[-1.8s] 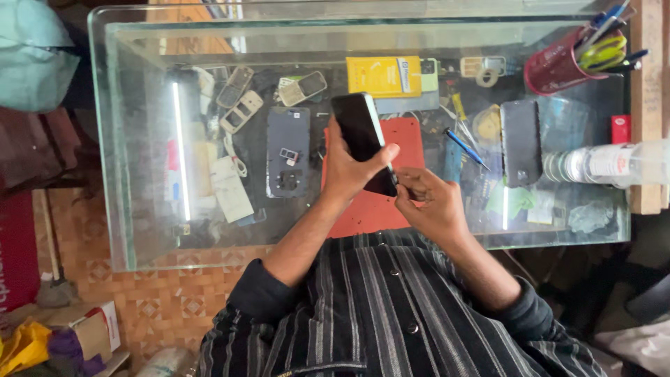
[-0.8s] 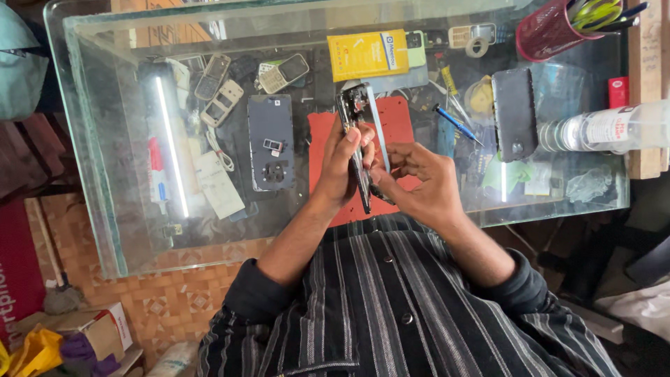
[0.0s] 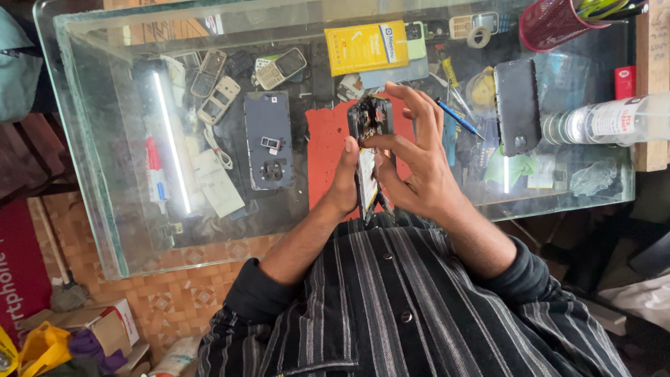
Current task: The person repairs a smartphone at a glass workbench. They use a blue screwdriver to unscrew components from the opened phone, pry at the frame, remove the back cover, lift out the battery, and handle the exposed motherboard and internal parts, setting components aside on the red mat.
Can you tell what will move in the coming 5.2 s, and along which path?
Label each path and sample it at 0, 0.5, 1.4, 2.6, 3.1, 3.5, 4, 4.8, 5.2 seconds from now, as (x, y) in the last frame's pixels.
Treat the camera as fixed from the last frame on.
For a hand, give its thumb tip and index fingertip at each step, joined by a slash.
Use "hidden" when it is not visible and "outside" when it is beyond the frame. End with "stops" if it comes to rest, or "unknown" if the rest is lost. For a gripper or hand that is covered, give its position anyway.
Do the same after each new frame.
smartphone body with battery: (365, 159) (366, 160) (372, 160) (372, 162) (381, 157) (386, 162) (389, 164) stops
black phone mid-frame: (387, 153) (404, 153) (427, 153) (463, 137) stops
phone motherboard: (366, 118) (363, 122) (370, 125) (372, 126) (384, 126) (391, 135) (394, 137) (397, 141) (394, 137)
blue screwdriver: (459, 118) (459, 118) hidden (510, 99) stops
left hand: (343, 140)/(390, 147) (339, 132)/(396, 140) (377, 158)/(365, 127) (374, 163)/(372, 130) (384, 166)/(381, 133) (388, 174)/(387, 139) (392, 174)/(392, 140) stops
right hand: (385, 157)/(369, 140) (411, 134)/(399, 116) (441, 121)/(435, 114) (469, 110)/(490, 92) (408, 148)/(411, 138) (407, 156)/(419, 148) (409, 155)/(415, 148) (411, 162)/(417, 153) (398, 164)/(401, 156)

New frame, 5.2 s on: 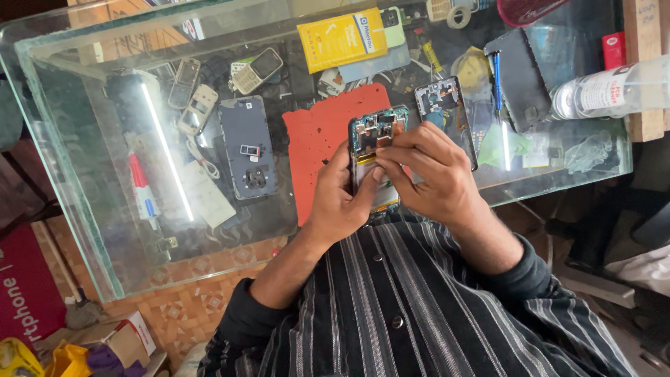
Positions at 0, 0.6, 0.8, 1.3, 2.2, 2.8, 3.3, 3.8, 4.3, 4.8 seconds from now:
left hand: (380, 170)/(378, 137) (382, 175)/(378, 138) (380, 173)/(377, 139) (358, 154)/(369, 142) (366, 158)/(371, 141) (367, 158)/(370, 141) (366, 158)/(367, 141) (370, 162)/(368, 140) (367, 160)/(375, 144) (362, 156)/(351, 119)
right hand: (383, 160)/(384, 151) (386, 164)/(393, 157) (384, 164)/(388, 156) (401, 144)/(403, 125) (408, 125)/(404, 114) (403, 136)/(407, 120) (403, 129)/(402, 113) (395, 138)/(412, 120) (406, 128)/(412, 128) (392, 134)/(404, 119)

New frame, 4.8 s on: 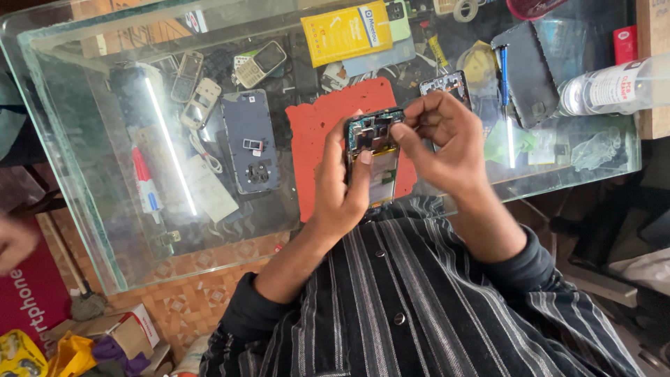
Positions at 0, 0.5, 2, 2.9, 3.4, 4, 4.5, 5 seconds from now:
left hand: (365, 152)/(354, 114) (372, 159)/(358, 117) (367, 152)/(358, 110) (365, 152)/(350, 109) (368, 160)/(352, 112) (371, 159)/(354, 110) (369, 157)/(359, 126) (366, 153)/(363, 125)
right hand: (396, 129)/(408, 114) (384, 138)/(405, 113) (395, 136)/(402, 121) (399, 129)/(396, 113) (395, 136)/(386, 122) (388, 150)/(380, 126) (389, 157)/(386, 136) (404, 137)/(407, 125)

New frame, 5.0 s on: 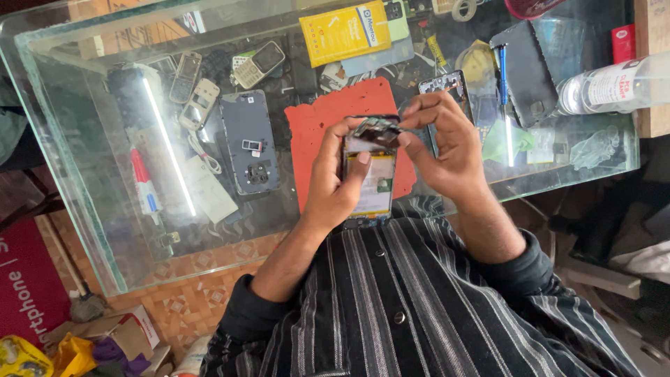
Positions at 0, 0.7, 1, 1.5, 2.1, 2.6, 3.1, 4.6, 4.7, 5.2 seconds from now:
smartphone body with battery: (370, 170) (364, 169) (357, 161) (358, 161) (359, 158) (358, 155) (356, 153) (356, 153) (356, 153) (335, 163)
phone motherboard: (375, 133) (372, 137) (351, 136) (354, 137) (362, 140) (354, 133) (352, 144) (348, 143) (346, 141) (414, 100)
left hand: (365, 154)/(362, 125) (372, 152)/(369, 134) (358, 141)/(365, 137) (362, 144)/(366, 138) (369, 145)/(371, 138) (360, 139)/(363, 131) (369, 135)/(364, 137) (366, 138)/(365, 139) (360, 138)/(363, 136) (328, 150)/(326, 129)
right hand: (403, 137)/(406, 125) (400, 133)/(402, 117) (393, 143)/(391, 130) (387, 141)/(388, 139) (390, 140)/(393, 136) (382, 139)/(385, 129) (381, 130)/(389, 126) (384, 112)/(388, 104) (391, 120)/(392, 107) (435, 101)/(439, 89)

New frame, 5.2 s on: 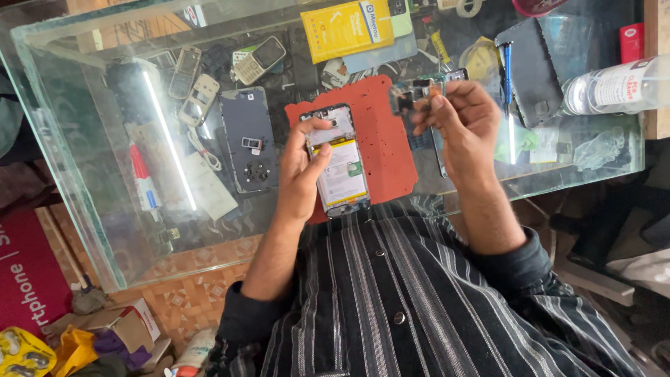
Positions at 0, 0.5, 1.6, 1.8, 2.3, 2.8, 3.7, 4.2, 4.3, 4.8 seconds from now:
phone motherboard: (417, 98) (391, 122) (384, 149) (378, 148) (371, 156) (356, 153) (354, 146) (355, 144) (352, 141) (284, 142)
small camera module: hidden hidden hidden hidden hidden hidden hidden hidden (368, 146) (462, 107)
left hand: (329, 149)/(327, 127) (333, 161)/(302, 115) (378, 164)/(381, 140) (373, 161)/(377, 135) (371, 164)/(376, 145) (357, 155)/(365, 142) (356, 142)/(360, 134) (358, 142)/(362, 134) (354, 139)/(357, 132) (277, 140)/(281, 133)
right hand: (437, 100)/(442, 87) (409, 118)/(413, 97) (405, 151)/(421, 122) (399, 146)/(408, 137) (394, 151)/(393, 144) (372, 155)/(381, 142) (375, 139)/(378, 129) (379, 138)/(380, 129) (382, 141)/(382, 134) (445, 96)/(455, 93)

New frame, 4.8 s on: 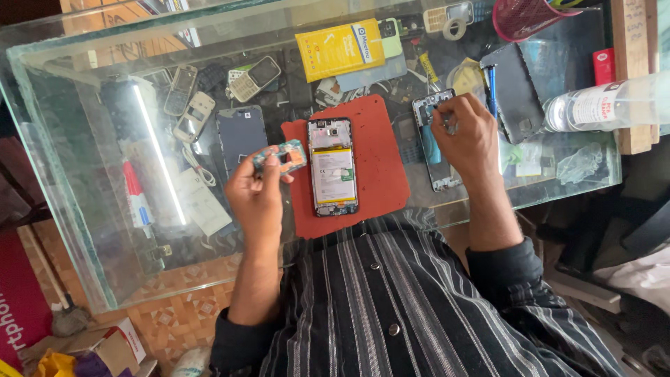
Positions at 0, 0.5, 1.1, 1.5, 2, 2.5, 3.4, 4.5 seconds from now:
black phone mid-frame: (442, 140) (442, 140) (442, 140) (442, 140) (442, 140) (442, 140) (392, 146) (258, 152)
phone motherboard: (280, 158) (268, 165) (288, 168) (298, 165) (307, 165) (310, 166) (290, 190) (377, 166)
small camera module: (450, 124) (437, 125) (335, 132) stops
left hand: (272, 156)/(276, 149) (258, 162)/(263, 155) (281, 163)/(287, 158) (294, 162)/(298, 157) (301, 160)/(306, 156) (304, 163)/(310, 159) (280, 178)/(288, 174) (307, 152)/(232, 138)
right hand: (434, 113)/(444, 110) (426, 119)/(424, 107) (337, 137)/(339, 131) (339, 138)/(342, 133) (337, 137)/(339, 131) (343, 139)/(341, 123) (374, 174)/(422, 113) (394, 154)/(387, 150)

